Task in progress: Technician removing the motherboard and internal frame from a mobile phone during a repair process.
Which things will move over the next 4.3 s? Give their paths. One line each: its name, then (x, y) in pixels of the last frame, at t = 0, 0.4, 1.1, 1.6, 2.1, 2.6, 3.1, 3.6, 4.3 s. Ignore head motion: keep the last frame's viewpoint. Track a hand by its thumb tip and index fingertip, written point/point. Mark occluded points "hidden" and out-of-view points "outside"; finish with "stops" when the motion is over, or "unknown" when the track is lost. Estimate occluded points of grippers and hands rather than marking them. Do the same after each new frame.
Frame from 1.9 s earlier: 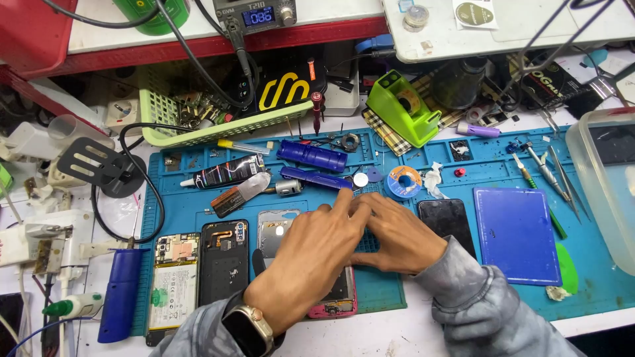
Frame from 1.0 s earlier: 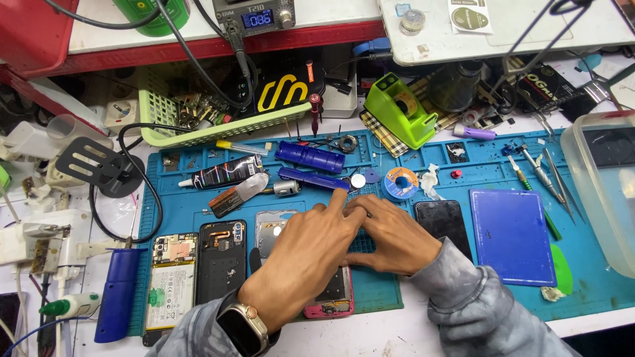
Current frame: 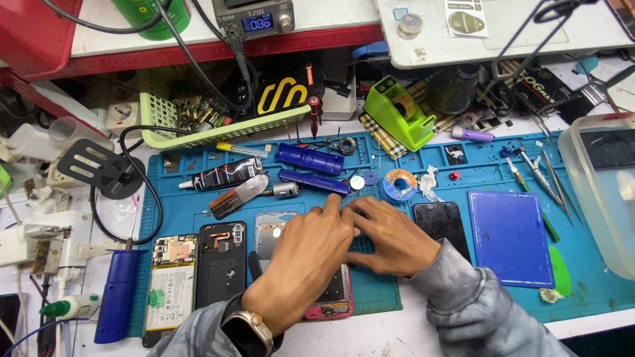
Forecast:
left hand: (335, 237)/(337, 217) (317, 253)/(346, 226) (346, 227)/(334, 218) (315, 232)/(325, 222) (314, 236)/(327, 222) (306, 248)/(327, 223) (304, 248)/(319, 226) (306, 244)/(319, 225) (308, 240)/(322, 226)
right hand: (340, 256)/(343, 224) (341, 256)/(342, 226) (348, 251)/(345, 227) (343, 239)/(347, 229) (344, 236)/(350, 230) stops

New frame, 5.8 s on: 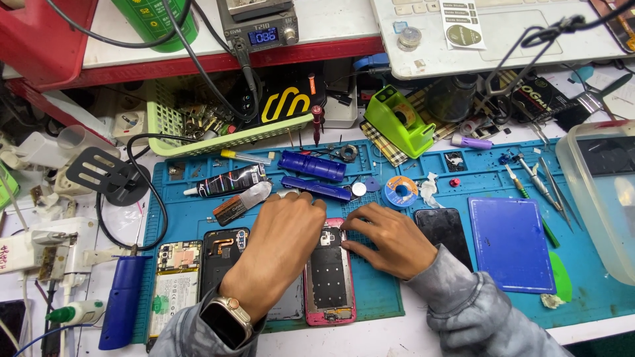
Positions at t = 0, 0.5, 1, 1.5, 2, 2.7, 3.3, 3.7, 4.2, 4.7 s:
left hand: (298, 228)/(312, 217) (298, 229)/(313, 217) (306, 227)/(323, 215) (302, 236)/(324, 205) (295, 246)/(329, 214) (297, 235)/(323, 209) (298, 231)/(315, 209) (304, 233)/(317, 207) (301, 250)/(316, 207) (281, 254)/(305, 226)
right hand: (344, 241)/(345, 232) (344, 241)/(344, 232) (344, 241)/(344, 232) (344, 243)/(345, 233) (343, 244)/(345, 229) (340, 252)/(340, 237) (335, 285)/(330, 236) (332, 285)/(326, 231) (331, 281)/(327, 233) (334, 282)/(332, 238)

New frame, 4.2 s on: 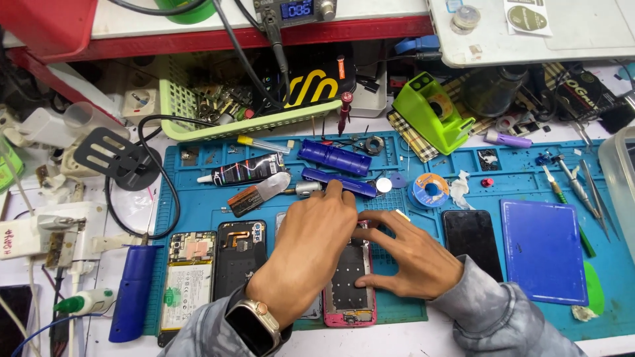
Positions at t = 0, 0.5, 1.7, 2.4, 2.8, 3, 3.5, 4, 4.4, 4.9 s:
left hand: (322, 248)/(340, 204) (302, 254)/(329, 226) (316, 238)/(341, 210) (317, 233)/(334, 205) (301, 237)/(331, 208) (331, 223)/(326, 215) (327, 219)/(324, 213) (328, 225)/(321, 225) (344, 231)/(326, 230) (344, 232)/(328, 229)
right hand: (355, 285)/(352, 234) (360, 287)/(358, 240) (358, 267)/(358, 228) (357, 267)/(358, 231) (357, 266)/(357, 230) (358, 264)/(359, 230) (359, 262)/(358, 225) (358, 242)/(361, 234) (363, 237)/(363, 234) (360, 242)/(360, 237)

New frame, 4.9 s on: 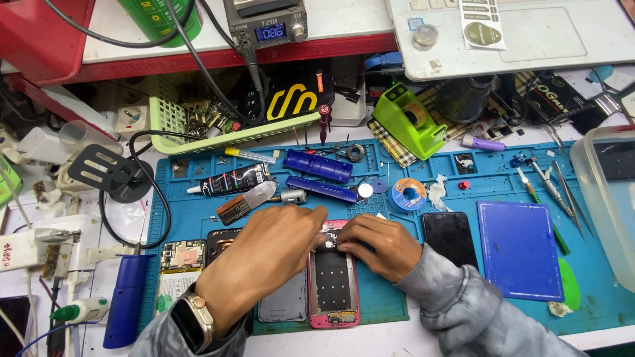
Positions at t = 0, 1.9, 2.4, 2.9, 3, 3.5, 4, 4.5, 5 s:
silver precision screwdriver: (330, 234) (310, 246) (314, 244) (315, 244) (314, 245) (332, 230) (299, 233) stops
right hand: (339, 246)/(339, 241) (343, 240)/(342, 245) (345, 240)/(344, 244) (344, 240)/(343, 244) (344, 241)/(343, 244) (355, 239)/(347, 229) (338, 246)/(332, 232) (338, 247)/(335, 237) (339, 246)/(335, 236)

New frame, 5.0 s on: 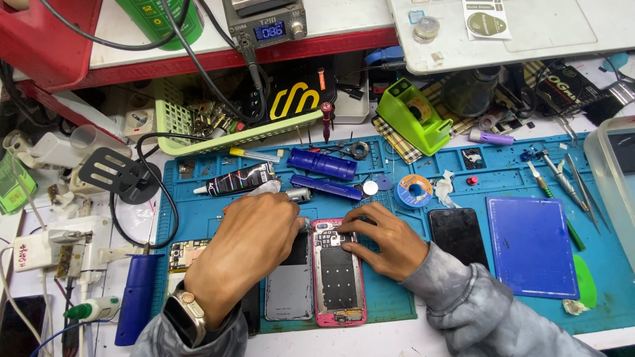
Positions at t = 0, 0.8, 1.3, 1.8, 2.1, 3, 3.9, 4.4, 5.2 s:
pink phone frame: (338, 272) (338, 272) (338, 280) (341, 284) (339, 273) stops
left hand: (292, 219)/(288, 225) (308, 219)/(307, 220) (304, 226)/(306, 226) (304, 234)/(314, 229) (298, 231)/(306, 245) (296, 234)/(317, 213) (293, 232)/(321, 208) (287, 231)/(311, 213) (295, 241)/(318, 210)
right hand: (344, 242)/(339, 231) (343, 262)/(333, 227) (343, 263)/(333, 232) (340, 265)/(336, 230) (339, 264)/(337, 229) (340, 340)/(333, 302) (338, 324)/(331, 288) (338, 324)/(332, 287) (331, 282)/(327, 221)

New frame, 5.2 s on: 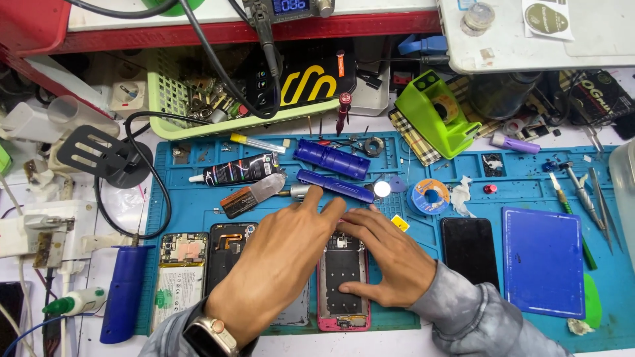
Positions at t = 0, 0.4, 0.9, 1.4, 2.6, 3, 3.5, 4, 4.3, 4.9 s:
left hand: (301, 245)/(328, 214) (302, 236)/(316, 223) (286, 240)/(313, 216) (290, 245)/(318, 223) (336, 240)/(321, 240) (347, 240)/(325, 242) (331, 214)/(329, 218) (332, 215)/(334, 217) (321, 222)/(345, 210) (338, 220)/(354, 209)
right hand: (338, 292)/(337, 225) (340, 293)/(337, 226) (340, 294)/(337, 227) (341, 296)/(338, 229) (359, 245)/(358, 242) (359, 244)/(359, 237) (354, 248)/(352, 229) (355, 250)/(352, 228) (354, 251)/(352, 229) (354, 249)/(357, 231)

